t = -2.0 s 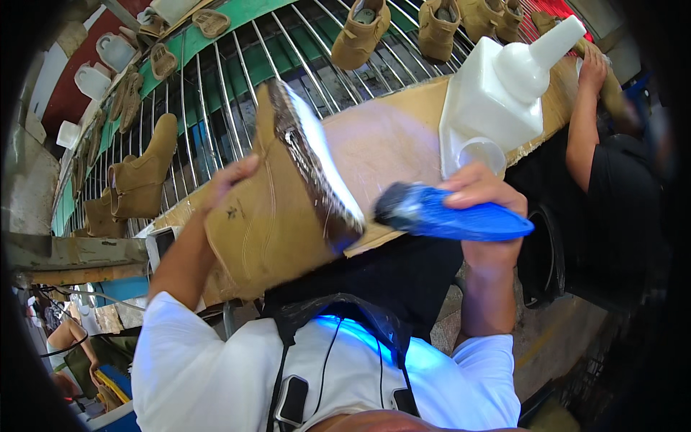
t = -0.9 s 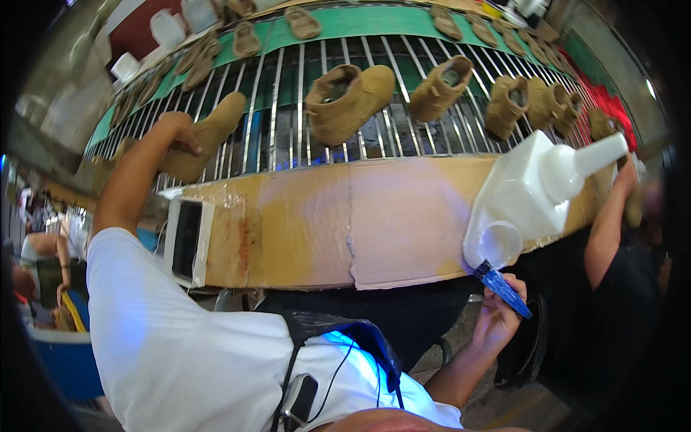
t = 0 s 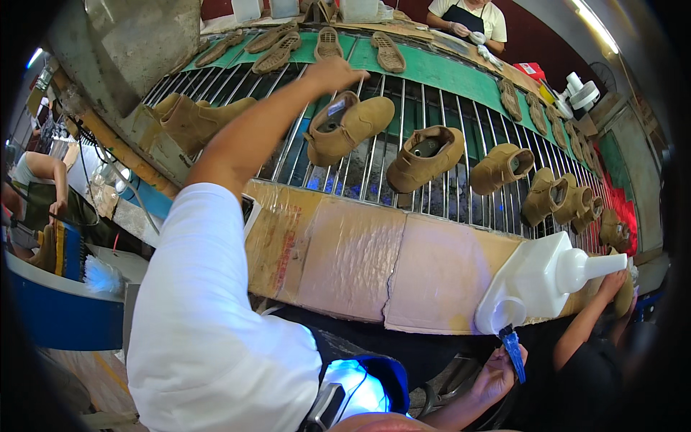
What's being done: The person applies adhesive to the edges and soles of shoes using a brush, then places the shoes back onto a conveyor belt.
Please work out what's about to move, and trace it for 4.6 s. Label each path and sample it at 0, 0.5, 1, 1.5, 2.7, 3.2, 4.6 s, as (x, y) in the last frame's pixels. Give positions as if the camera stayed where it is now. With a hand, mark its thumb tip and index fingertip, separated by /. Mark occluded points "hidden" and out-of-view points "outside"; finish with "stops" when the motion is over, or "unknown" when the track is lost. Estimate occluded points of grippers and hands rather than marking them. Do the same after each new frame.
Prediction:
blue glue brush: (513, 352) (524, 367) (514, 312) (508, 312) (464, 310) (462, 307) (474, 358)
tan suede ankle boot: (199, 122) (234, 113) (299, 84) (427, 180) (375, 312) (371, 316) (379, 322)
left hand: (360, 85)/(340, 86) (221, 128)/(228, 99) (287, 99)/(287, 56) (400, 256)/(418, 205) (394, 304)/(417, 291) (392, 305)/(411, 298) (399, 304)/(436, 294)
right hand: (508, 359)/(519, 343) (528, 381)/(532, 370) (513, 317)/(517, 317) (505, 315)/(511, 313) (476, 311)/(471, 307) (465, 307)/(463, 304) (471, 365)/(476, 354)

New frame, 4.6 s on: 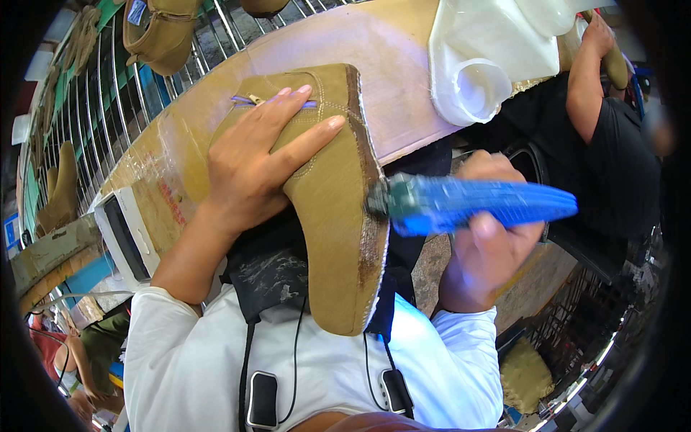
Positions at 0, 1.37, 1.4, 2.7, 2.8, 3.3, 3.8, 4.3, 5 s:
blue glue brush: (471, 204) (587, 235) (590, 228) (476, 101) (473, 71) (500, 130) (482, 211) (492, 229) (489, 110)
tan suede ankle boot: (322, 189) (397, 127) (398, 117) (329, 160) (333, 164) (328, 156) (332, 162) (321, 172) (304, 159)
left hand: (310, 161)/(338, 118) (333, 115)/(374, 35) (334, 113)/(374, 30) (318, 209)/(317, 105) (321, 222)/(318, 109) (313, 214)/(310, 95) (320, 190)/(316, 78) (308, 165)/(316, 93) (280, 124)/(295, 95)
right hand: (470, 223)/(470, 191) (584, 300)/(603, 223) (584, 294)/(605, 218) (507, 97)/(488, 87) (507, 69)/(485, 61) (516, 145)/(516, 113) (485, 236)/(486, 197) (480, 248)/(488, 204) (492, 119)/(497, 102)

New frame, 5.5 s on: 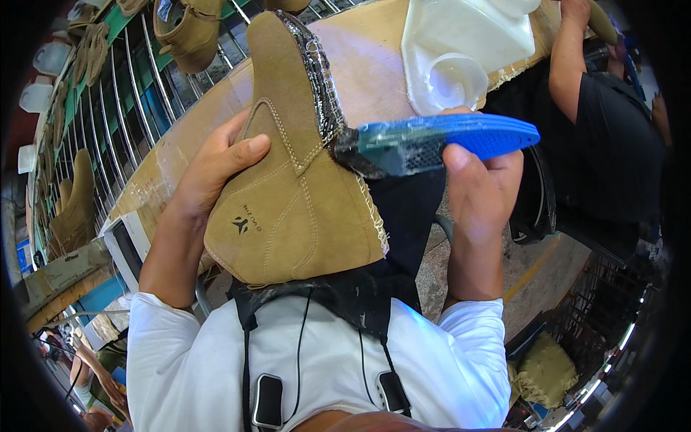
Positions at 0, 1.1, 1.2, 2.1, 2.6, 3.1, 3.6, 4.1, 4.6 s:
blue glue brush: (437, 143) (573, 346) (596, 384) hidden (512, 216) (354, 306) (500, 109) (477, 94) (474, 94)
tan suede ankle boot: (292, 178) (258, 199) (254, 200) (244, 183) (237, 193) (177, 197) (119, 96) stops
tan suede ankle boot: (76, 203) (76, 203) (76, 203) (76, 203) (76, 203) (76, 203) (76, 203) (84, 192) (94, 146)
left hand: (266, 135)/(283, 108) (222, 123)/(276, 108) (223, 135)/(273, 120) (232, 184)/(270, 167) (220, 193)/(259, 175) (159, 162)/(193, 137) (141, 82)/(136, 64) (94, 170)/(76, 158) (111, 153)/(92, 136)
right hand: (450, 156)/(447, 123) (506, 259)/(529, 237) (516, 261)/(534, 235) (470, 278)/(501, 234) (465, 137)/(461, 94) (431, 230)/(425, 180) (505, 118)/(504, 114) (490, 99)/(495, 111) (523, 157)/(521, 164)

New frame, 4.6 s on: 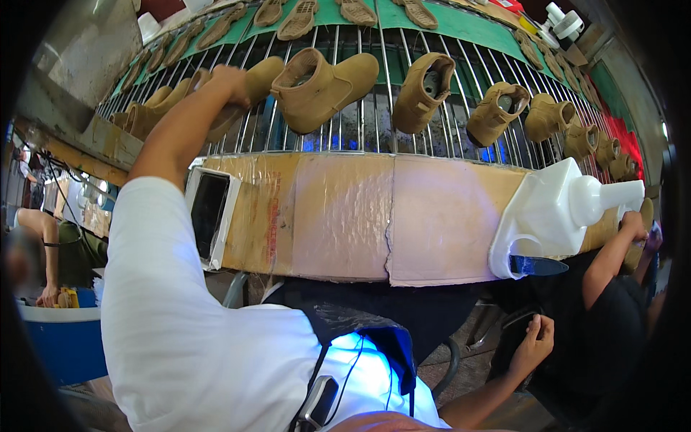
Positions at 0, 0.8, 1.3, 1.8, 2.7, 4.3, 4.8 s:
tan suede ankle boot: (244, 93) (221, 132) stops
left hand: (246, 110)/(238, 80) (217, 218)/(208, 189) (198, 210)/(185, 184) (187, 223)/(194, 196) (181, 245)/(191, 231) (182, 249)/(167, 233) (169, 240)/(150, 225)
right hand: (538, 316)/(534, 320) (482, 289)/(482, 288) (476, 314)/(475, 312) (456, 319)/(456, 317) (444, 318)/(443, 317) unknown

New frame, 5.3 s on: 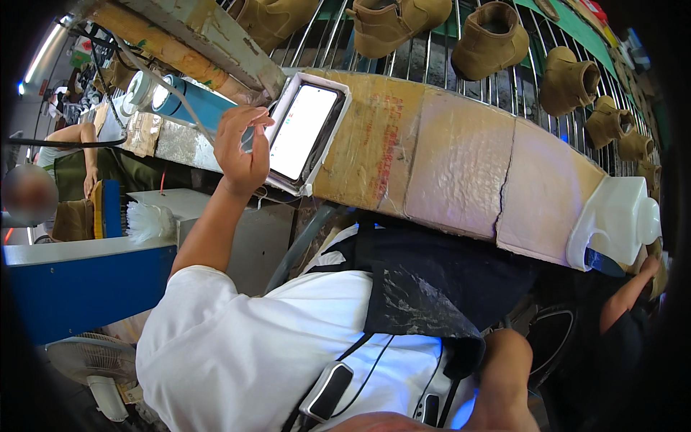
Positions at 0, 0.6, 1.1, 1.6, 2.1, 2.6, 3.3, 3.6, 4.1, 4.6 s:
left hand: (259, 126)/(263, 108) (255, 105)/(254, 90) (295, 148)/(296, 141) (447, 270)/(448, 257) (294, 109)/(304, 90) (295, 106)/(304, 88) (469, 262)/(500, 287) (487, 246)/(508, 291) (478, 170)/(507, 241) (438, 122)/(515, 178)
right hand: outside (532, 250)/(551, 247) (514, 257)/(528, 256) (441, 263)/(453, 220) (460, 239)/(461, 216) (467, 233)/(469, 210) (467, 277)/(448, 236) (481, 261)/(453, 219) (500, 246)/(468, 205) (468, 254)/(468, 208)

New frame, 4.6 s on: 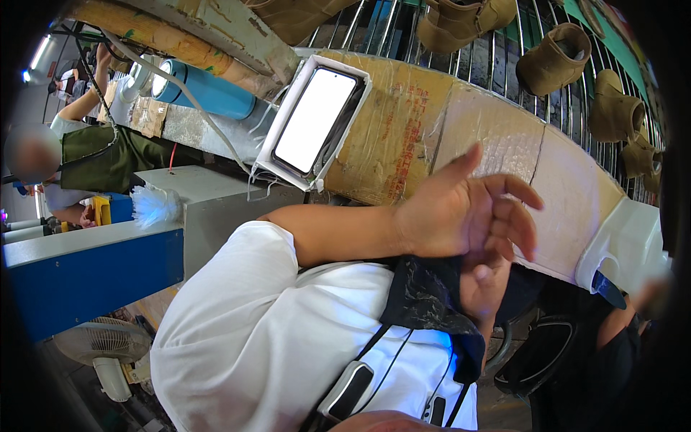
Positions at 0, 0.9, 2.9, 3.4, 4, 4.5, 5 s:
left hand: (467, 130)/(542, 204) (492, 162)/(560, 220) (514, 327)/(556, 277) (494, 349)/(538, 311) (490, 324)/(503, 313) (505, 317)/(492, 301) (426, 239)/(413, 239)
right hand: (481, 271)/(487, 217) (540, 271)/(517, 225) (555, 333)/(529, 320) (495, 332)/(484, 327) (535, 341)/(502, 345) (534, 333)/(505, 333) (544, 320)/(515, 318)

